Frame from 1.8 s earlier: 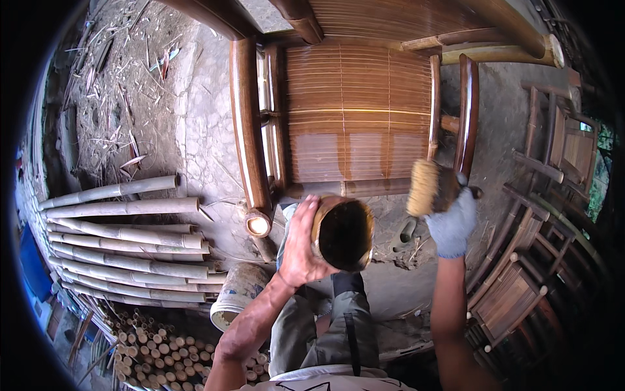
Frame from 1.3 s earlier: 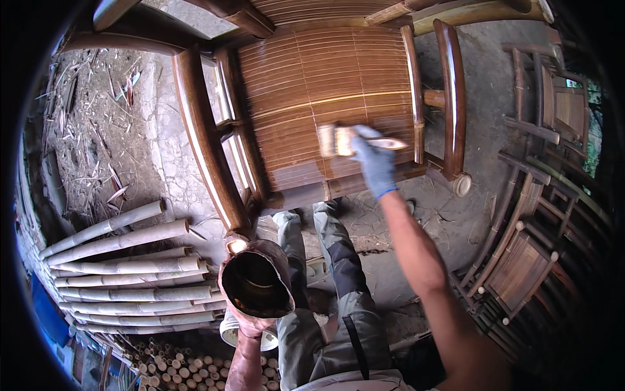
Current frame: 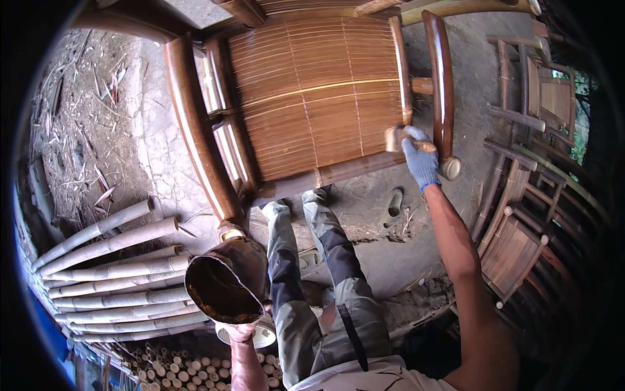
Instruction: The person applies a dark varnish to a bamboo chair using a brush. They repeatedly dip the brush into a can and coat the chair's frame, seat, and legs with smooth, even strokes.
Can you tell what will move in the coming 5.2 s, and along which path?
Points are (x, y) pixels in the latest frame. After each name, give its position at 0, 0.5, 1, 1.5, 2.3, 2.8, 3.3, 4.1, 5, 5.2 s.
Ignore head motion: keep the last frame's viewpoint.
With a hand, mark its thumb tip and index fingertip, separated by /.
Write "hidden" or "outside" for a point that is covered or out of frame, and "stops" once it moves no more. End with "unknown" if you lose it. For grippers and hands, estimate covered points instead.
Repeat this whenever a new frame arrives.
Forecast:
open metal varnish can: (228, 280) (207, 288) (196, 302) (185, 302) (190, 292) (217, 320) (237, 322) (206, 265) (200, 279) (200, 286)
wooden-handled paintbrush: (408, 142) (346, 176) (256, 182) (294, 221) (411, 153) (310, 179) (271, 226) (251, 217) (265, 251) (255, 200)
left hand: (266, 307)/(228, 298) (247, 310)/(214, 296) (237, 325)/(202, 312) (224, 326)/(201, 311) (224, 320)/(202, 302) (254, 331)/(210, 324) (262, 325)/(225, 326) (224, 259)/(196, 265) (219, 273)/(193, 279) (216, 282)/(194, 287)
right hand: (406, 139)/(406, 131) (349, 182)/(341, 170) (246, 181)/(242, 172) (282, 219)/(283, 208) (406, 155)/(409, 145) (306, 178)/(305, 170) (269, 225)/(267, 220) (258, 223)/(250, 229) (266, 244)/(255, 254) (262, 205)/(256, 210)

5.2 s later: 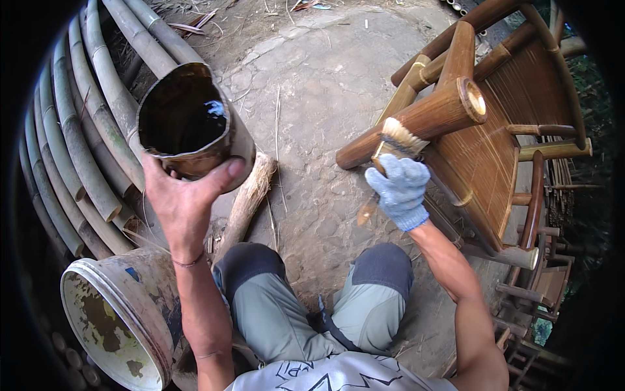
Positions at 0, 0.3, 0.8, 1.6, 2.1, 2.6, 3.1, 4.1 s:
open metal varnish can: (195, 125) (173, 156) (209, 160) (311, 198) (334, 215) (335, 215) (313, 215) (229, 210)
wooden-handled paintbrush: (388, 161) (338, 181) (362, 170) (380, 198) (354, 211) (355, 213) (454, 183) (336, 183)
left hand: (233, 160)/(178, 118) (206, 185)/(147, 146) (246, 188)/(191, 148) (324, 234)/(284, 177) (341, 247)/(310, 192) (342, 245)/(311, 194) (323, 245)/(286, 197) (256, 238)/(209, 209)
right hand: (377, 179)/(370, 175) (336, 185)/(331, 179) (358, 181)/(349, 170) (380, 195)/(383, 173) (339, 216)/(348, 201) (341, 217)/(349, 202) (475, 216)/(475, 194) (330, 192)/(330, 186)

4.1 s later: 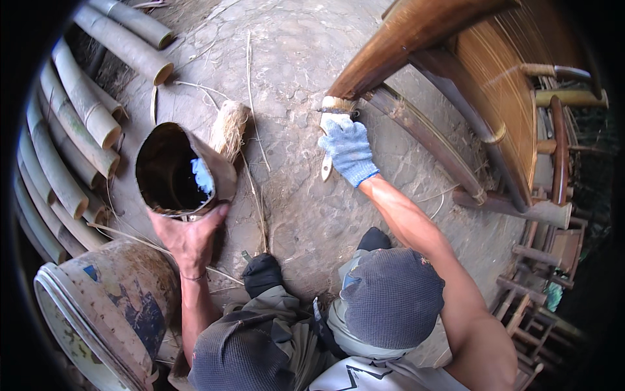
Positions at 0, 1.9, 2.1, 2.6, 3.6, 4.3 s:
open metal varnish can: (185, 172) (98, 123) (105, 125) (142, 36) (150, 6) outside
wooden-handled paintbrush: (332, 130) (401, 98) (396, 109) (443, 122) (514, 174) (481, 207)
left hand: (222, 205)/(162, 175) (70, 164)/(69, 134) (80, 166)/(76, 132) (116, 66)/(94, 38) (113, 7)/(107, 11) unknown
right hand: (325, 142)/(325, 135) (417, 96)/(409, 90) (416, 119)/(406, 103) (433, 129)/(453, 118) (514, 171)/(513, 161) (479, 215)/(485, 204)

